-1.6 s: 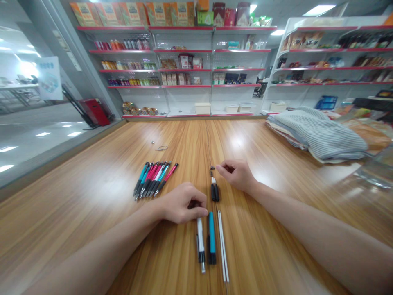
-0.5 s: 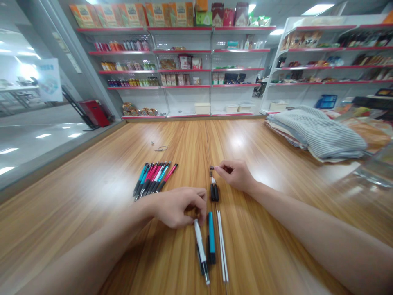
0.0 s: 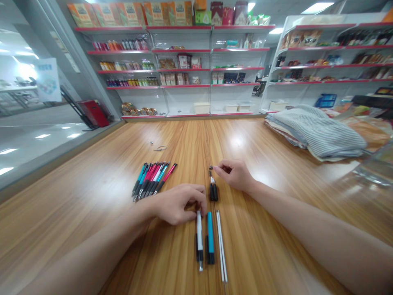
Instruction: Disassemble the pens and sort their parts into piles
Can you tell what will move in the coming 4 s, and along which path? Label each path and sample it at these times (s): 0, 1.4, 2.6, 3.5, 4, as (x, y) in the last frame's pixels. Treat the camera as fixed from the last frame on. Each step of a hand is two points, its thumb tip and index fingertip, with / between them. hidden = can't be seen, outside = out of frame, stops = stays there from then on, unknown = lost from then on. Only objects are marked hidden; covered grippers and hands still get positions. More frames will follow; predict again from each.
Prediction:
left hand: (192, 215)/(204, 219) (197, 219)/(207, 214) (198, 216)/(209, 211) (200, 217)/(209, 214) (201, 218)/(210, 213)

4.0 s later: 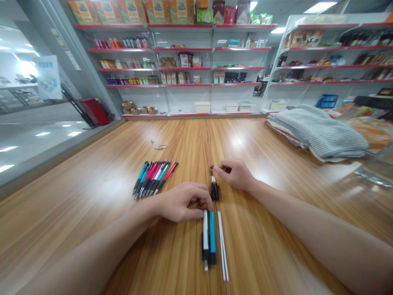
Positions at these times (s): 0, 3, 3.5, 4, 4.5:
red pen: (168, 176) hidden (177, 170) (189, 187) (195, 163)
black pen grip: (161, 186) hidden hidden (186, 193) (208, 166)
left hand: (202, 218)/(211, 213) (186, 169)/(185, 158) (176, 173)/(170, 176) (195, 184)/(193, 181) (183, 168)/(180, 165)
right hand: (217, 169)/(222, 176) (217, 168)/(223, 175) (217, 168)/(223, 175) (216, 174)/(213, 168) (216, 169)/(218, 174)

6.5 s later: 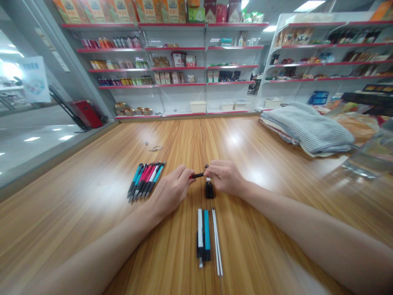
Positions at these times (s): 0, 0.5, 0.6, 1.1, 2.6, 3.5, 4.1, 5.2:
red pen: (191, 176) (191, 178) (192, 178) (192, 177) (189, 179) (188, 171) (185, 169) (192, 163)
black pen grip: (198, 175) (197, 176) (197, 176) (198, 175) (194, 176) (193, 169) (192, 164) (199, 158)
left hand: (193, 180)/(194, 177) (192, 181)/(196, 178) (191, 181)/(196, 179) (193, 182)/(198, 175) (193, 182)/(194, 178) (191, 175)/(191, 172) (197, 167)/(194, 166) (199, 164)/(194, 166)
right hand: (208, 173)/(208, 179) (208, 174)/(206, 179) (208, 174)/(206, 179) (208, 173)/(206, 177) (214, 166)/(213, 168) (206, 166)/(201, 165) (203, 170)/(196, 159) (214, 161)/(209, 158)

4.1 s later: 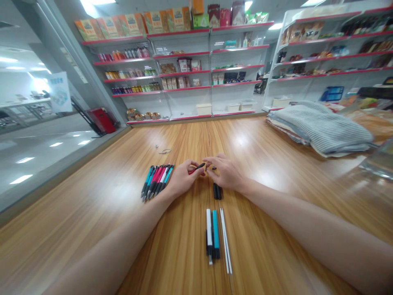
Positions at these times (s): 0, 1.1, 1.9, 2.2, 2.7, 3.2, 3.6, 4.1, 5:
red pen: (193, 170) (200, 165) (199, 166) (199, 166) (202, 166) stops
black pen grip: (200, 166) (206, 160) (204, 162) (205, 162) (207, 162) stops
right hand: (210, 171)/(204, 161) (221, 162)/(216, 160) (220, 167)/(218, 169) stops

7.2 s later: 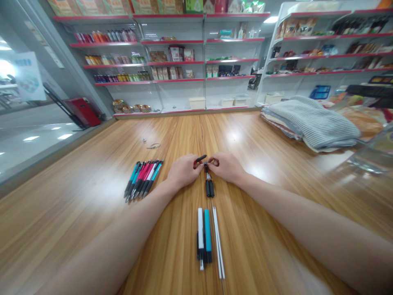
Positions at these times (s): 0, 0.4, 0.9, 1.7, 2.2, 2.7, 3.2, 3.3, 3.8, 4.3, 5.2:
red pen: (196, 163) (196, 162) (185, 160) (201, 165) (200, 166) (202, 168) (201, 166) (202, 165) (198, 165) stops
black pen grip: (202, 157) (201, 158) (192, 153) (209, 162) (209, 164) (208, 168) (206, 164) (206, 163) (208, 163) (212, 163) (216, 164)
left hand: (202, 165)/(200, 165) (201, 165)/(199, 166) (191, 160)/(192, 158) (200, 169)/(200, 171) (200, 170)/(201, 170) (204, 174)/(205, 171) (204, 172)/(205, 168) (202, 170)/(203, 168) (199, 167)/(198, 169) (200, 169)/(193, 175) (198, 168)/(191, 175)
right hand: (210, 164)/(210, 164) (215, 164)/(210, 164) (211, 162)/(209, 156) (209, 164)/(210, 166) (212, 165)/(207, 154) (211, 165)/(204, 159) (209, 166)/(202, 164) (210, 164)/(203, 163) (213, 162)/(205, 161) (215, 160)/(212, 165) (215, 163)/(219, 163)

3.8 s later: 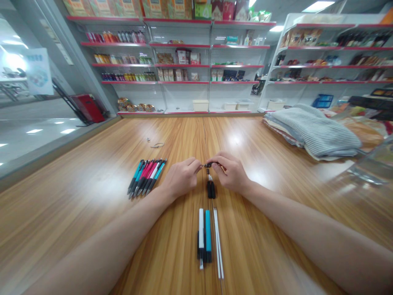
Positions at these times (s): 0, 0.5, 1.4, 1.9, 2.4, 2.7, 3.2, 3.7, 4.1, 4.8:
red pen: (201, 166) (201, 168) (200, 167) (200, 167) (201, 169) (201, 169) (201, 173) (203, 178) (204, 180) (205, 181)
black pen grip: (211, 165) (214, 165) (218, 167) (222, 167) (221, 191) (220, 190) (220, 190) (216, 191) stops
left hand: (201, 168)/(201, 170) (202, 171)/(195, 176) (200, 169)/(193, 176) (200, 169)/(193, 176) (200, 169)/(194, 176) (200, 169)/(194, 176) (202, 175)/(196, 181) (204, 180)/(203, 185) (206, 181)/(202, 188) (207, 183)/(201, 189)
right hand: (216, 165)/(208, 163) (217, 163)/(214, 167) (217, 165)/(221, 166) (221, 166)/(217, 160) (219, 184)/(218, 181) (221, 184)/(216, 181) (223, 186)/(221, 182) (219, 186)/(218, 183) stops

